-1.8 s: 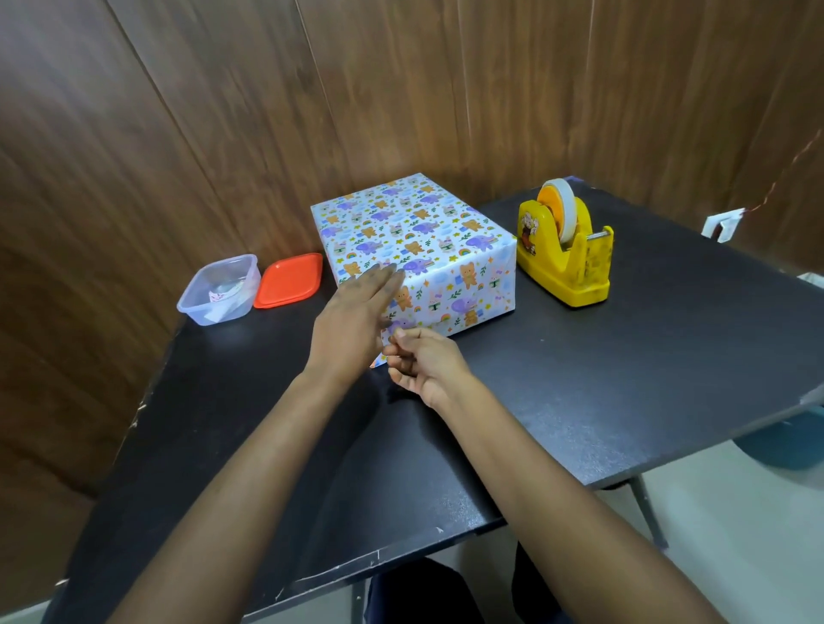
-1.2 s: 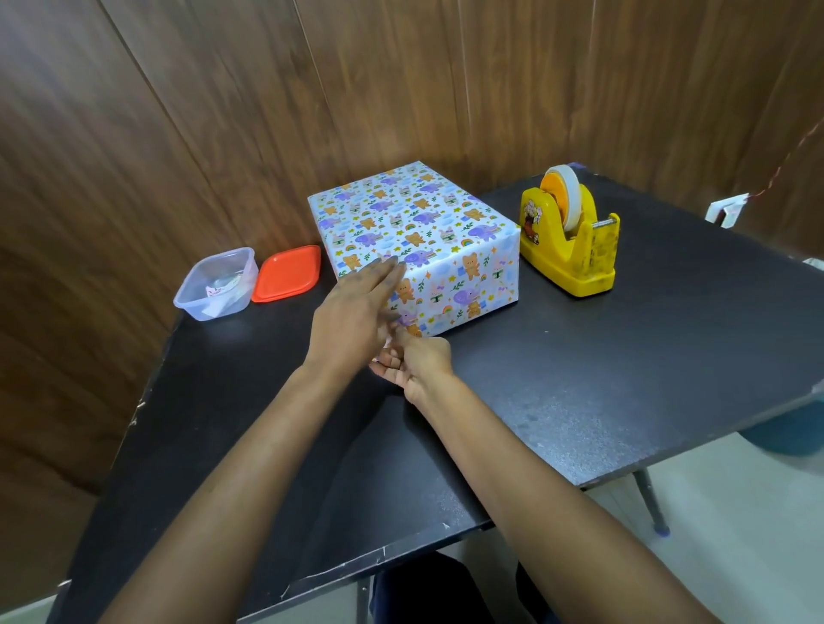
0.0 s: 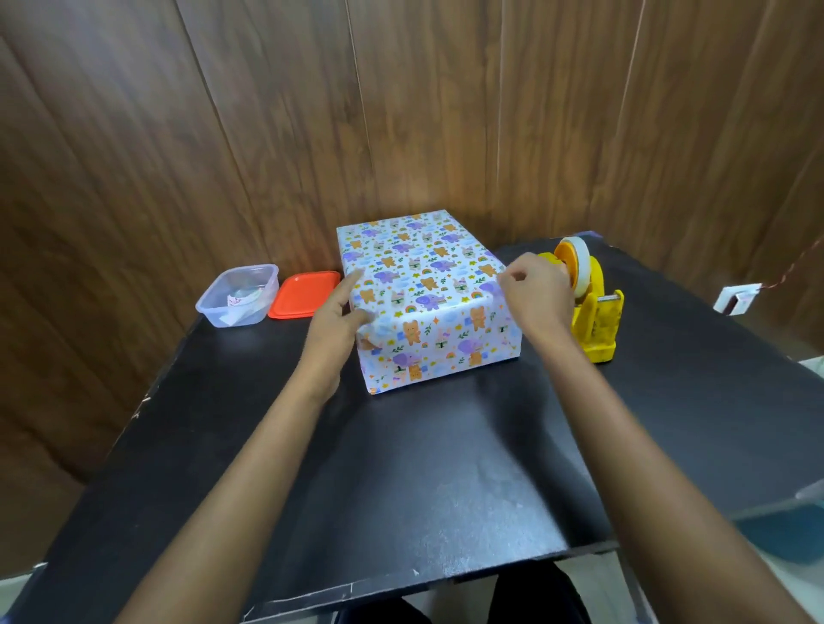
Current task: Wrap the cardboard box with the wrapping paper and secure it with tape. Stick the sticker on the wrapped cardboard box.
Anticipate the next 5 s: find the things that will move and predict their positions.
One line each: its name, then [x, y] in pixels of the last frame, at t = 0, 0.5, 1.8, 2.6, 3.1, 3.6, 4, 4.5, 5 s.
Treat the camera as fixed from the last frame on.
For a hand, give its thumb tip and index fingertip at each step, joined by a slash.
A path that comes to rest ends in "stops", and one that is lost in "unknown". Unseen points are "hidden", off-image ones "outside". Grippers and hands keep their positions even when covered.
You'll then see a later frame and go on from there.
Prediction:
gift-wrapped box: [425, 293] [448, 306] stops
clear plastic container: [238, 296] [238, 296] [222, 299] [218, 383] [218, 376] stops
orange plastic lid: [304, 293] [304, 293] [292, 288] [294, 368] stops
pink gift label sticker: hidden hidden hidden hidden hidden hidden hidden [274, 306] [317, 305]
left hand: [371, 319]/[371, 273] [383, 320]/[392, 301] [230, 331]/[249, 314] [195, 375]/[220, 374] [234, 395]/[231, 387] [231, 397]/[225, 393] [212, 383]/[216, 384] [247, 327]/[236, 330] [309, 317]/[298, 326]
right hand: [506, 272]/[502, 285] [539, 297]/[539, 316] [289, 320]/[290, 312] [250, 341]/[244, 352] [251, 356]/[247, 353] [249, 348]/[244, 358] [231, 366]/[225, 370] [298, 287]/[291, 277] [312, 326]/[312, 321]

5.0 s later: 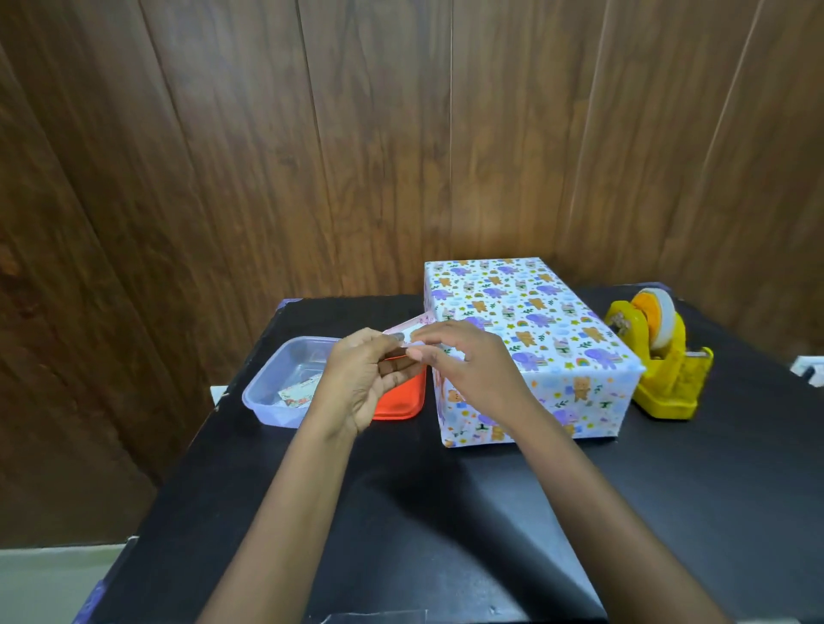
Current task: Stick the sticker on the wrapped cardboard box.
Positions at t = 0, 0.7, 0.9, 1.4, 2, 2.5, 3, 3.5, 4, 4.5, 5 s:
pink gift label sticker: [415, 328] [424, 377] [450, 371] [431, 348] [477, 326] [514, 288] [511, 287] [510, 278] [513, 267] [512, 273] [507, 275]
white sticker backing paper: hidden [400, 408] [397, 481] stops
left hand: [404, 338]/[397, 347] [394, 436]/[383, 440] [368, 506]/[363, 504] [443, 343]/[468, 354] [466, 354]/[480, 326] [503, 287]/[452, 242] [486, 292]/[503, 265] [482, 280]/[487, 262] [486, 260]/[500, 259] [493, 260]/[499, 261] [493, 264]/[495, 264]
right hand: [410, 348]/[407, 342] [446, 354]/[436, 365] [465, 346]/[460, 361] [442, 374]/[441, 371] [509, 306]/[509, 304] [528, 261]/[520, 232] [514, 281]/[526, 274] [539, 280]/[543, 271] [538, 261]/[532, 257] [537, 262]/[529, 261] [538, 266]/[538, 262]

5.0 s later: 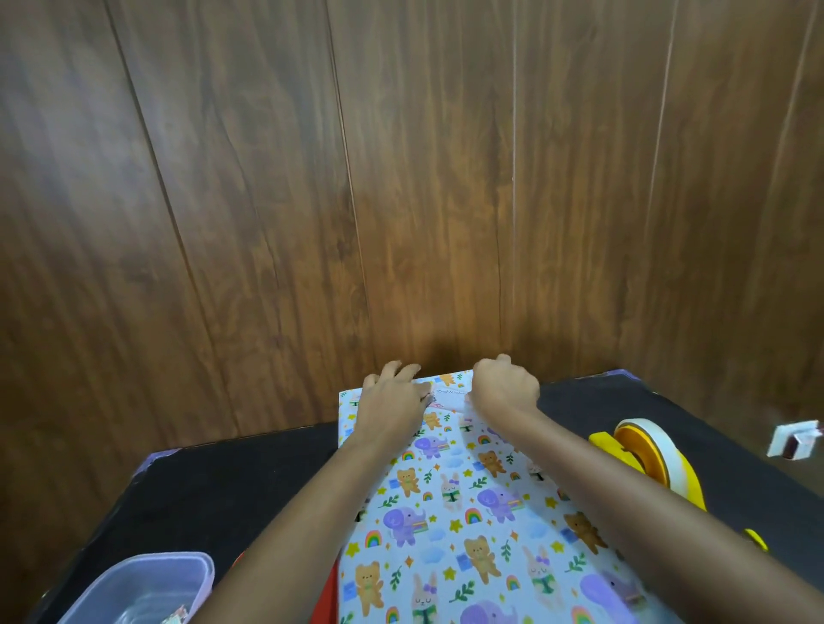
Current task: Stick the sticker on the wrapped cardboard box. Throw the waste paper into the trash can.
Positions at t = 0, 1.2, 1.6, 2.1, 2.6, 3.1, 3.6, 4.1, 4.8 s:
clear plastic container: [142, 594] [142, 594] [142, 594] [142, 594] [142, 594] [148, 623] outside outside outside
orange plastic lid: [327, 598] [327, 598] [327, 598] [327, 598] [327, 598] [276, 604] [188, 544] [127, 602] [153, 617]
left hand: [428, 387]/[431, 382] [429, 411]/[431, 388] [435, 412]/[446, 401] [361, 426]/[380, 431] outside outside outside outside outside
right hand: [486, 387]/[485, 378] [443, 438]/[460, 401] [457, 431]/[457, 409] [492, 420]/[461, 431] outside outside [170, 511]/[165, 476] [170, 527]/[166, 510] [178, 533]/[173, 564]

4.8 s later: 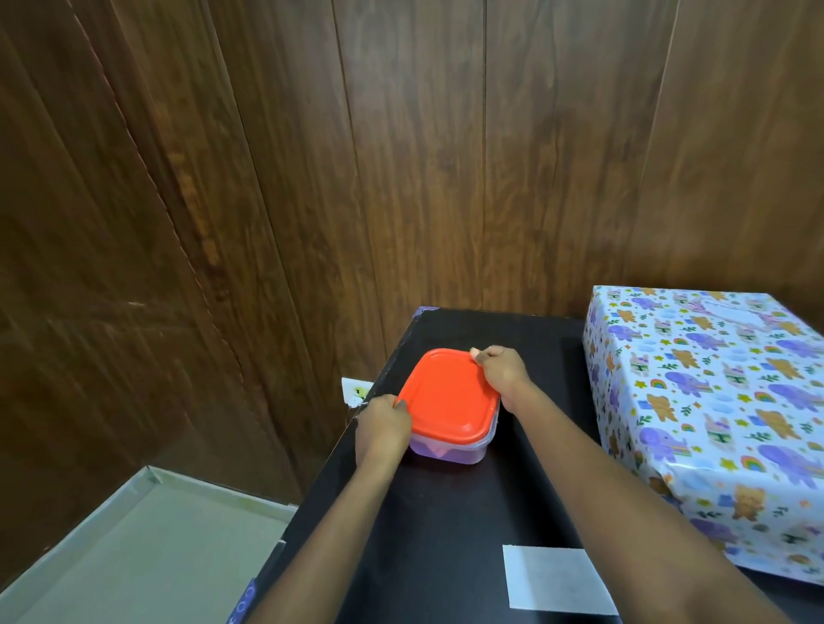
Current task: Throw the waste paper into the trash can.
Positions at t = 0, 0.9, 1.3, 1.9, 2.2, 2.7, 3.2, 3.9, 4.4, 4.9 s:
gift-wrapped box: [718, 412] [718, 412] [718, 412] [718, 412] [718, 412] [718, 412] [718, 412] [718, 412] [718, 412] [748, 424]
clear plastic container: [448, 446] [480, 440] hidden hidden hidden [452, 430] [458, 358] [451, 337] stops
orange plastic lid: [448, 395] [478, 371] [493, 394] [495, 406] [490, 401] [459, 371] [457, 321] [452, 306] stops
left hand: [395, 397]/[403, 408] [445, 379]/[449, 391] [484, 396]/[455, 391] [487, 382]/[453, 349] [478, 356]/[440, 360] [436, 323]/[405, 315] [449, 326]/[430, 320] [436, 310]/[433, 299] [595, 395]/[582, 369] [718, 474]/[677, 400]
right hand: [472, 349]/[470, 366] [511, 352]/[522, 384] [555, 307]/[525, 345] [513, 292]/[509, 335] [484, 290]/[482, 341] [486, 341]/[478, 350] [467, 356]/[475, 320] [469, 320]/[469, 301] [682, 371]/[666, 372] outside

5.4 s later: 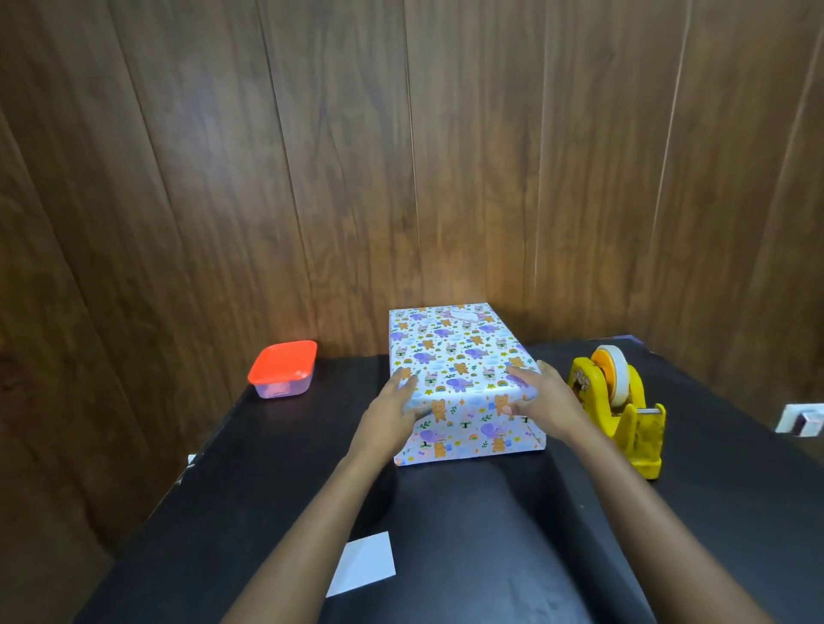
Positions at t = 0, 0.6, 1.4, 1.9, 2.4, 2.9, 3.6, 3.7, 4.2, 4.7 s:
yellow tape dispenser: [618, 412] [604, 412] [738, 421] [731, 421] stops
white sticker backing paper: [362, 562] [362, 562] [362, 562] [362, 562] [354, 565] [371, 542] [414, 376] [422, 365] [470, 337] [619, 365]
left hand: [429, 401]/[418, 367] [536, 417]/[545, 395] [592, 432]/[602, 414] [541, 441]/[551, 431] [357, 553]/[345, 527] [360, 543]/[355, 515] [402, 377]/[404, 365] [408, 368]/[412, 352] [438, 328]/[463, 326] [594, 358]/[606, 339]
right hand: [501, 405]/[510, 363] [620, 434]/[642, 413] [763, 437]/[807, 414] [670, 451]/[708, 432] [421, 530]/[415, 521] [377, 561]/[389, 548] [420, 378]/[417, 375] [430, 363]/[427, 350] [471, 317]/[472, 316] [620, 354]/[628, 339]

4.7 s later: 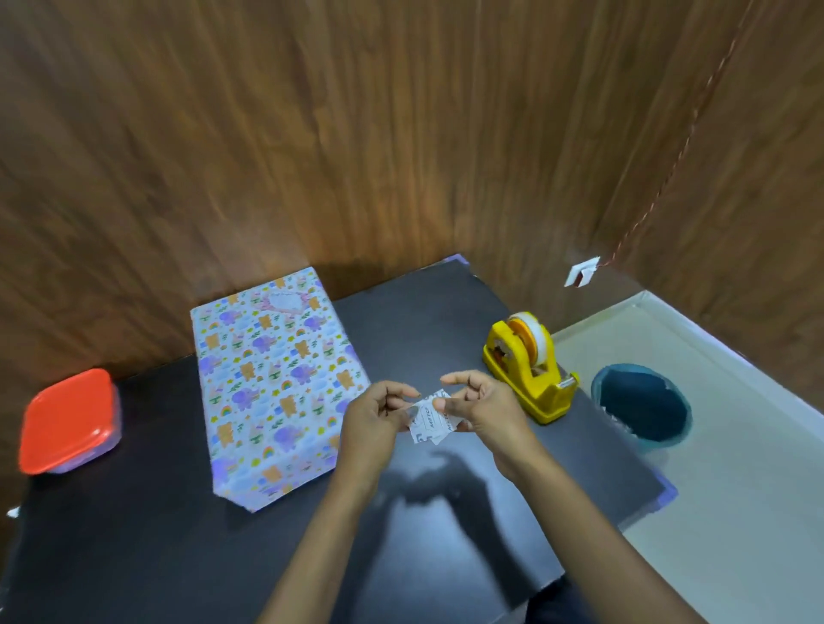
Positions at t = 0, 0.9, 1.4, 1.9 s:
white sticker backing paper: [431, 419] [678, 345] [691, 377] [663, 387]
left hand: [411, 411]/[418, 399] [639, 327]/[653, 320] [650, 356]/[657, 352] [633, 360]/[640, 354]
right hand: [432, 403]/[438, 386] [695, 335]/[686, 330] [703, 370]/[700, 376] [674, 376]/[667, 380]

